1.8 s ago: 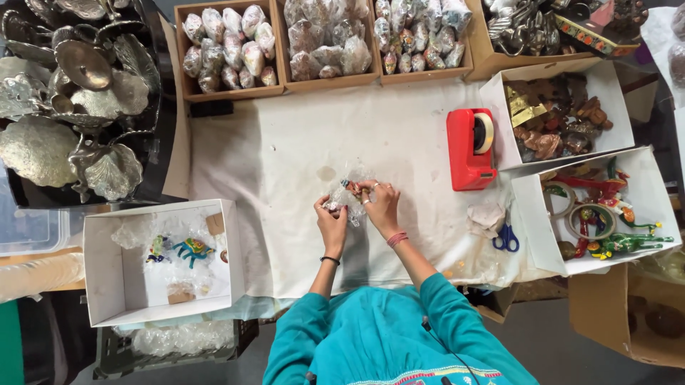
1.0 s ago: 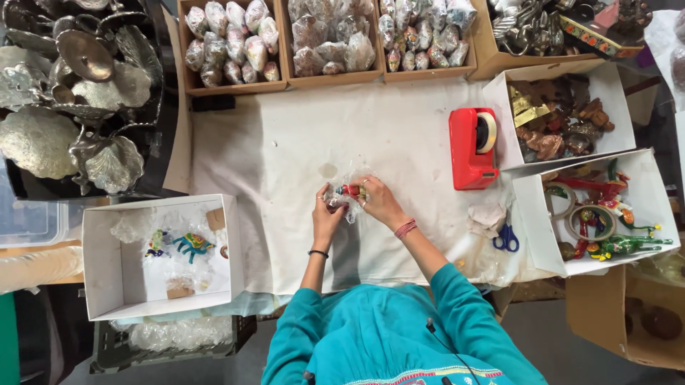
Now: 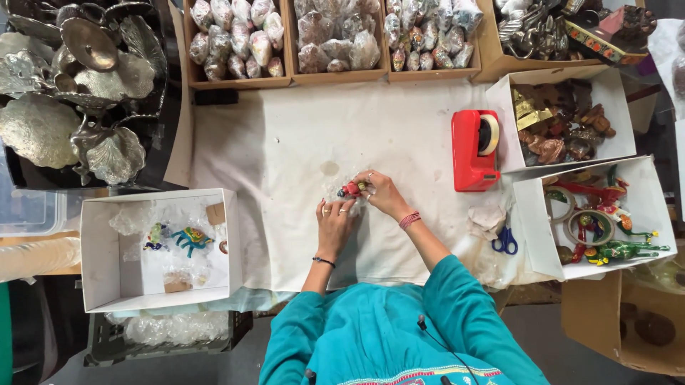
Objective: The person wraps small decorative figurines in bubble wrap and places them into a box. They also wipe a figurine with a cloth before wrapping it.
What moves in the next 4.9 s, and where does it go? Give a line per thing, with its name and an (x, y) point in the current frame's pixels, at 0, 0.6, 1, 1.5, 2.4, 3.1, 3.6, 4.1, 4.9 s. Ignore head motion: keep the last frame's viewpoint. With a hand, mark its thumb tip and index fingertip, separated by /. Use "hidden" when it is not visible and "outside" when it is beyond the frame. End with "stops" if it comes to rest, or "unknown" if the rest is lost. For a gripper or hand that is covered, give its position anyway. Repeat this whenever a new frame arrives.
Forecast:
small red painted figurine: (352, 188) (355, 190) (356, 185) (353, 189) (352, 188) (355, 191) (360, 196) (350, 205) (352, 161)
piece of clear bubble wrap: (346, 192) (351, 189) (357, 188) (365, 190) (357, 182) (356, 186) (349, 195) (348, 204) (347, 157)
left hand: (354, 218)/(353, 202) (355, 203)/(355, 196) (357, 191)/(353, 176) (356, 191)/(356, 183) (353, 189)/(352, 180) (355, 192)/(353, 175) (336, 207)/(310, 196) (354, 210)/(350, 199) (347, 162)/(353, 143)
right hand: (364, 191)/(355, 180) (364, 194)/(357, 186) (364, 194)/(361, 182) (392, 199)/(390, 193) (359, 196)/(364, 180) (360, 190)/(359, 185) (365, 191)/(368, 188) (362, 208)/(365, 205) (376, 160)/(370, 155)

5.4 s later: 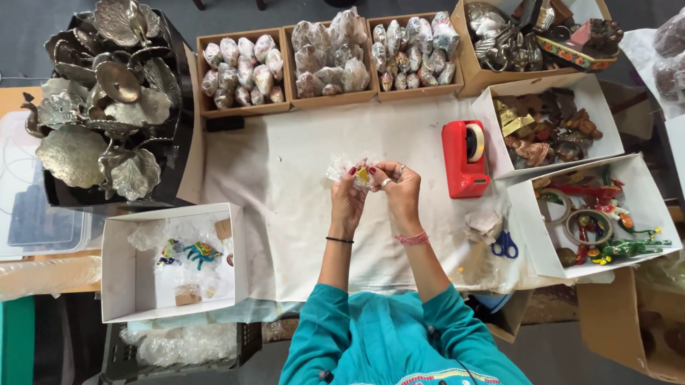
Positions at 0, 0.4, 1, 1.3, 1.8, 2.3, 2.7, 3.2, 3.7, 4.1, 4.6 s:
small red painted figurine: (355, 173) (345, 173) (351, 171) (350, 169) (347, 170) (346, 171) (349, 170) (338, 172) (344, 173) (354, 178) (343, 179)
left hand: (349, 172)/(359, 163) (340, 174)/(342, 160) (348, 173)/(350, 162) (353, 172)/(353, 157) (355, 176)/(350, 160) (350, 174)/(351, 161) (357, 177)/(346, 161) (347, 177)/(336, 167) (352, 181)/(341, 160) (360, 187)/(349, 164) (342, 184)/(336, 163)
right hand: (376, 167)/(376, 166) (368, 182)/(363, 174) (357, 181)/(375, 159) (362, 182)/(368, 164) (362, 181)/(363, 166) (368, 179)/(364, 166) (370, 179)/(369, 177) (357, 190)/(355, 177) (367, 178)/(366, 168) (368, 182)/(368, 177) (356, 196)/(353, 185)

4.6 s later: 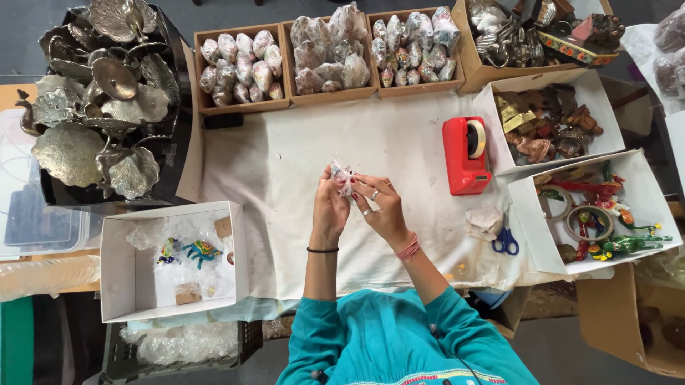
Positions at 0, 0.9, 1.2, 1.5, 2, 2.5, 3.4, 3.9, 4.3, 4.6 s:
small red painted figurine: (342, 178) (374, 177) (368, 181) (363, 180) (358, 176) (356, 177) (355, 184) (373, 192) (388, 196) (380, 194)
piece of clear bubble wrap: (342, 178) (374, 177) (368, 181) (363, 180) (358, 176) (356, 179) (355, 184) (373, 192) (388, 196) (380, 194)
left hand: (341, 183)/(335, 162) (375, 190)/(372, 162) (375, 188)/(369, 170) (367, 185)/(364, 170) (360, 183)/(359, 167) (357, 179)/(358, 169) (345, 179)/(355, 175) (357, 190)/(369, 187) (374, 190)/(386, 190) (372, 188)/(378, 189)
right hand: (355, 195)/(352, 184) (375, 181)/(378, 161) (382, 176)/(382, 171) (374, 182)/(372, 172) (369, 189)/(365, 176) (371, 197)/(366, 183) (364, 207)/(363, 185) (384, 209)/(388, 189) (405, 204)/(409, 198) (396, 199)/(399, 182)

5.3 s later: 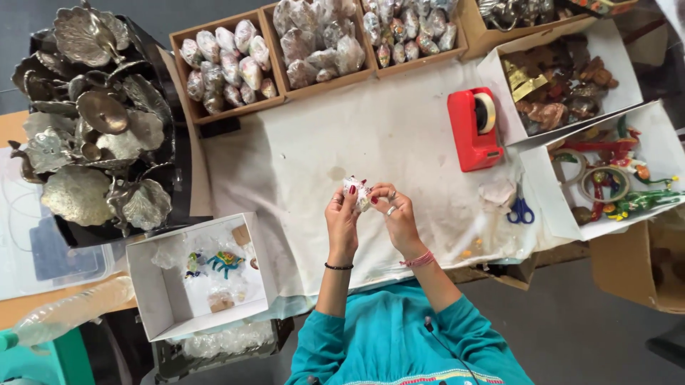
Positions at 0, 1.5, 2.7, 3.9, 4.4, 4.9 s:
small red painted figurine: (356, 194) (366, 192) (374, 201) (380, 202) (380, 201) (383, 209)
piece of clear bubble wrap: (356, 194) (369, 192) (376, 203) (381, 203) (382, 202) (385, 208)
left hand: (351, 190)/(354, 182) (372, 192)/(362, 175) (391, 213)/(378, 194) (398, 212)/(384, 192) (392, 213)/(380, 189) (391, 220)/(385, 194)
right hand: (375, 201)/(373, 198) (394, 189)/(388, 186) (397, 197)/(397, 192) (402, 199)/(412, 184) (401, 204)/(399, 198) (401, 201)/(398, 197)

